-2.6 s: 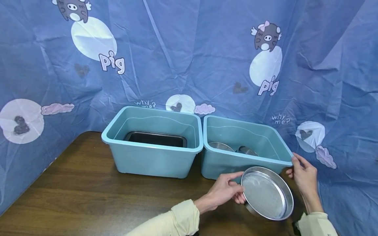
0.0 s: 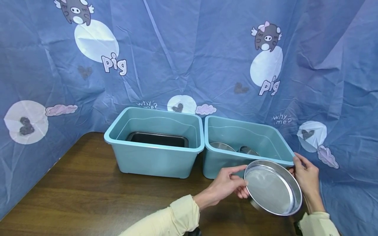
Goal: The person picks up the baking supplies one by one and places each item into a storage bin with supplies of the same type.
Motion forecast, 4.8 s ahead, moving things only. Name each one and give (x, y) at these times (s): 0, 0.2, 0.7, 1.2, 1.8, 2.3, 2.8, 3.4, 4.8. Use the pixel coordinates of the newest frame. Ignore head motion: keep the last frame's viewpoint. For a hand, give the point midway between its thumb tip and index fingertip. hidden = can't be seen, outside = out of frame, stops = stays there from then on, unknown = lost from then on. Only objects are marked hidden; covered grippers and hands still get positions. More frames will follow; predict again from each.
round metal flour sieve: (273, 187) (272, 187) (273, 184) (274, 183) (276, 180) (274, 173) (269, 166) (265, 160) (254, 146)
left hand: (245, 171) (244, 170) (244, 168) (245, 167) (246, 164) (244, 159) (241, 154) (239, 149) (230, 138)

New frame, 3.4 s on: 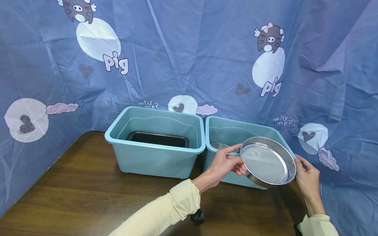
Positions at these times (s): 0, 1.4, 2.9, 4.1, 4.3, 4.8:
round metal flour sieve: (268, 162) (256, 147) (247, 137) (230, 143) stops
left hand: (240, 150) (231, 139) (226, 132) (225, 133) stops

